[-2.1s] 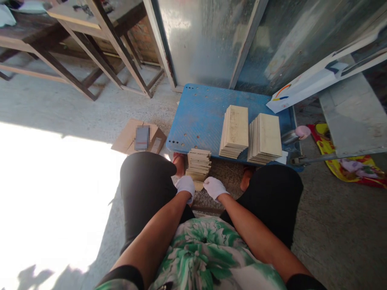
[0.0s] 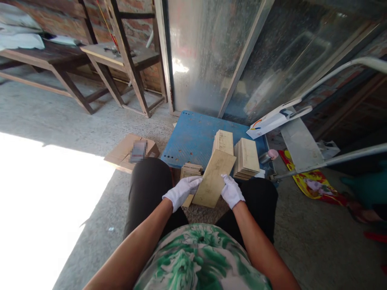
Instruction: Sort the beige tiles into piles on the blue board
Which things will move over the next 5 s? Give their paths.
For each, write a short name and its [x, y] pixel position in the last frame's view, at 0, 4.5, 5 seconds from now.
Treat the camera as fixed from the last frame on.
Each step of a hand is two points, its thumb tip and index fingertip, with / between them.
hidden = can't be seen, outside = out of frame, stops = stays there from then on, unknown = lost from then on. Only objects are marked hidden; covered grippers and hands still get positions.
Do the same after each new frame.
beige rectangular tile: [213, 179] [214, 183] [210, 189]
left hand: [205, 181]/[206, 181] [213, 181]/[212, 183] [214, 184]/[212, 182]

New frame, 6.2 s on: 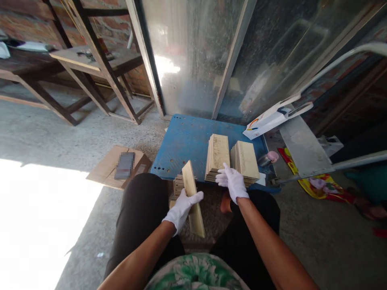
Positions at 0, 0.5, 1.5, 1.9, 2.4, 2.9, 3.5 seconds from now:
beige rectangular tile: [190, 164] [184, 150] [192, 155] [193, 156] [194, 157] [195, 157] [198, 153]
right hand: [224, 163]/[219, 171] [226, 137]/[222, 143] [220, 138]/[218, 144] stops

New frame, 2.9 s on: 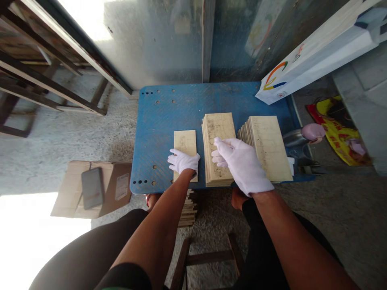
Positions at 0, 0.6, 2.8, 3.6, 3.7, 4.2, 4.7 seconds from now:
beige rectangular tile: [186, 153] [185, 158] [173, 161] stops
left hand: [198, 155]/[170, 150] [192, 150]/[190, 152] [145, 141]/[178, 142] [102, 137]/[148, 129] [110, 138]/[153, 131] [111, 137]/[161, 133] [104, 132]/[132, 139]
right hand: [214, 139]/[213, 145] [216, 136]/[214, 141] [134, 200]/[150, 203] [141, 203]/[150, 204] [146, 201]/[158, 208] [144, 216]/[152, 227] [180, 142]/[157, 155]

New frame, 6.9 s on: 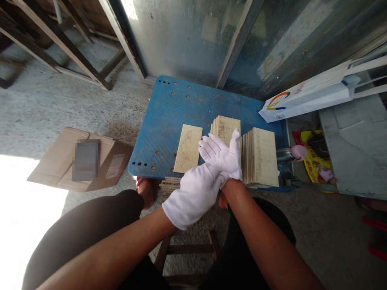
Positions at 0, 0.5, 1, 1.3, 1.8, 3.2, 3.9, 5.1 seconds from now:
beige rectangular tile: [171, 216] [171, 216] [171, 216] [171, 216] [171, 216] [169, 223] [176, 221] [203, 181]
left hand: [224, 175]/[221, 176] [233, 187]/[232, 198] [221, 203]/[215, 206] [179, 180]/[172, 178] [145, 179]/[150, 164] [149, 185]/[157, 170] [152, 183]/[155, 176] [201, 158]/[200, 168]
right hand: [238, 132]/[211, 133] [231, 132]/[196, 133] [220, 135]/[203, 142] [196, 173]/[197, 174] [181, 227]/[182, 214] [172, 234]/[176, 228] [184, 213]/[188, 205] [228, 138]/[225, 137]

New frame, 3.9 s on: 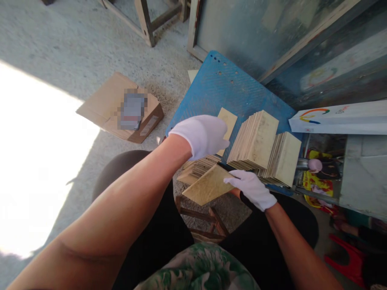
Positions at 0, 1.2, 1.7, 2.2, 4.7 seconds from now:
beige rectangular tile: [210, 185] [245, 160] [235, 132] [219, 134] [216, 130]
left hand: [228, 145]/[219, 141] [264, 138]/[260, 146] [249, 111]/[250, 116] [232, 116]/[232, 120] [226, 123]/[215, 117]
right hand: [225, 180]/[223, 176] [287, 129]/[278, 129] [308, 125]/[291, 128] [330, 126]/[307, 129] [311, 125]/[289, 128]

